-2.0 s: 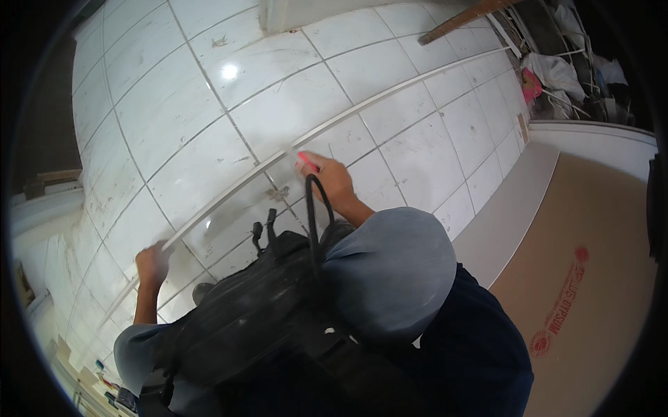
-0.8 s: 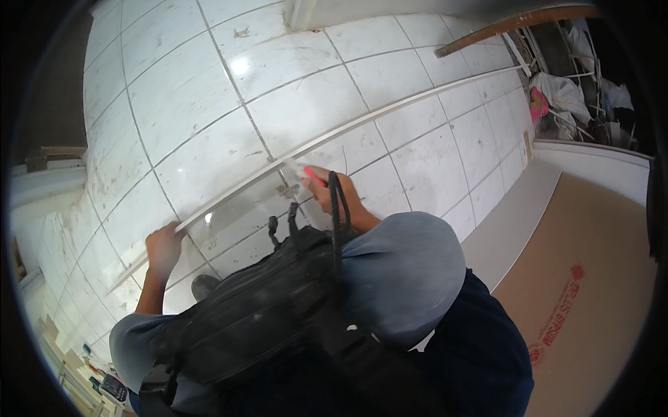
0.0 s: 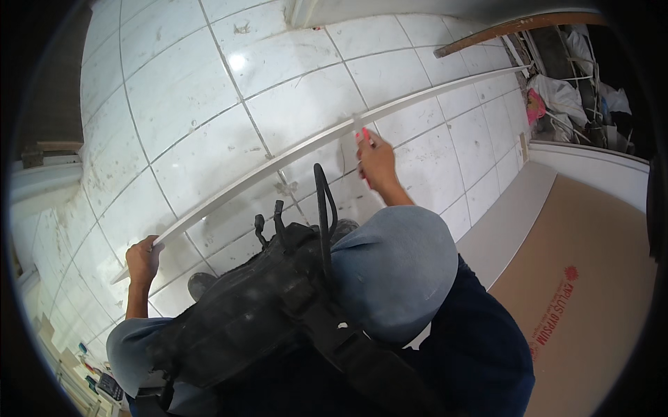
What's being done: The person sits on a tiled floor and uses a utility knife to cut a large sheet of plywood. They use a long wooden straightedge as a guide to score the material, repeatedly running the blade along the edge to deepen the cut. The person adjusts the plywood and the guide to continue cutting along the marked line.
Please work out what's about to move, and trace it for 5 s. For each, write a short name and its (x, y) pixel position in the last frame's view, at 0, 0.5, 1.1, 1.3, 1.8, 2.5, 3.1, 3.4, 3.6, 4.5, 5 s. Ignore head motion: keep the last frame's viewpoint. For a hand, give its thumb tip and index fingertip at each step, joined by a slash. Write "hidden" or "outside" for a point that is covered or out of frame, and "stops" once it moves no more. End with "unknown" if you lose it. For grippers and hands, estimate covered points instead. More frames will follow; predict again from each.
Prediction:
long narrow drywall strip: (334, 132) (315, 134) (309, 139) (312, 137) (320, 132) (324, 129) (327, 128) (326, 127) (328, 128) (304, 136) (311, 134)
red utility knife: (362, 144) (372, 142) (324, 159) (291, 181) (324, 163) (316, 161) (288, 196) (359, 141) (342, 153) (337, 119) (366, 115)
left hand: (159, 246)/(156, 239) (160, 238)/(157, 230) (150, 246)/(147, 240) (151, 242)/(148, 236) (154, 238)/(151, 230) (159, 232)/(157, 225) (162, 230)/(159, 224) (161, 231)/(159, 225) (159, 231)/(158, 226) (162, 234)/(160, 229) (166, 233)/(162, 226)
right hand: (359, 138)/(359, 132) (370, 130)/(370, 131) (320, 152)/(321, 153) (286, 177)/(284, 178) (319, 147)/(320, 153) (312, 147)/(313, 153) (289, 170)/(289, 176) (354, 127)/(354, 132) (340, 138)/(340, 141) (325, 129)/(338, 129) (351, 108)/(353, 113)

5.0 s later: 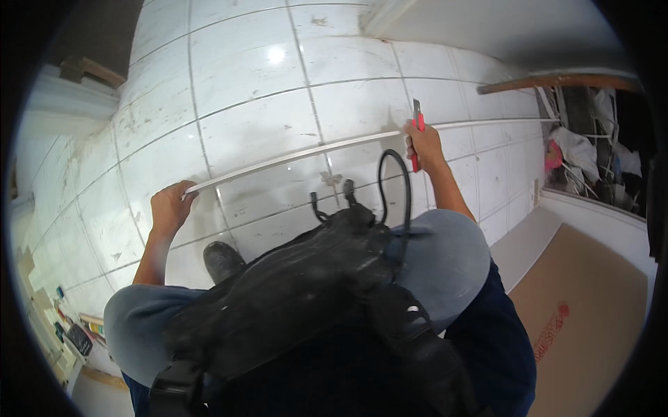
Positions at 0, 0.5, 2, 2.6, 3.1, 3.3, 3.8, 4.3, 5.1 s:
long narrow drywall strip: (371, 137) (312, 147) (300, 127) (308, 124) (317, 124) (320, 123) (316, 123) (305, 126) (340, 122)
red utility knife: (417, 133) (382, 123) (230, 155) (229, 145) (242, 144) (252, 137) (330, 120) (223, 146) (399, 105)
left hand: (196, 193)/(193, 185) (175, 192)/(170, 184) (173, 165)/(171, 156) (173, 163)/(171, 153) (173, 163)/(171, 155) stops
right hand: (406, 124)/(406, 129) (370, 111)/(369, 121) (220, 148)/(221, 152) (244, 159)/(248, 149) (259, 156)/(262, 146) (267, 149)/(270, 138) (334, 132)/(341, 124) (238, 157)/(242, 147) (410, 121)/(410, 110)

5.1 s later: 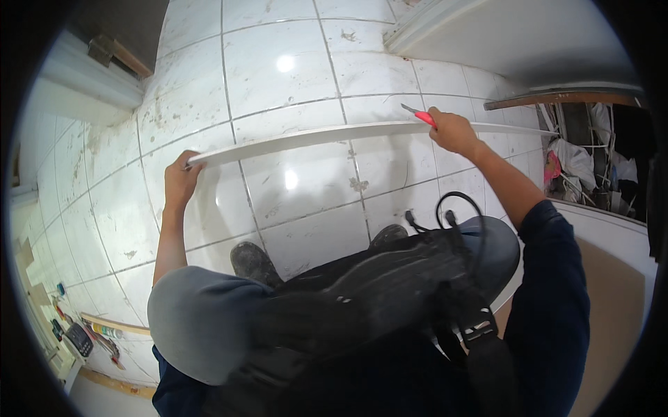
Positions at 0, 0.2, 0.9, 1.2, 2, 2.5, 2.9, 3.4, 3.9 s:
long narrow drywall strip: (371, 130) (375, 127) (380, 139) (382, 140) (418, 153) (424, 156) (422, 142) stops
red utility knife: (424, 117) (402, 122) (405, 128) (406, 132) (413, 173) (416, 178) (450, 172) (451, 157) (440, 160)
left hand: (201, 163)/(198, 157) (201, 164)/(196, 156) (300, 156)/(302, 148) (303, 151)/(301, 149) (269, 201)/(268, 158) (276, 213)/(279, 167) (252, 177)/(246, 160) (229, 171)/(232, 163) (231, 171)/(233, 162)
right hand: (434, 131)/(433, 121) (408, 131)/(409, 120) (405, 138)/(412, 131) (406, 141)/(413, 135) (406, 178)/(410, 167) (406, 177)/(405, 176) (449, 164)/(444, 167) (449, 146)/(447, 151) (441, 149)/(439, 155)

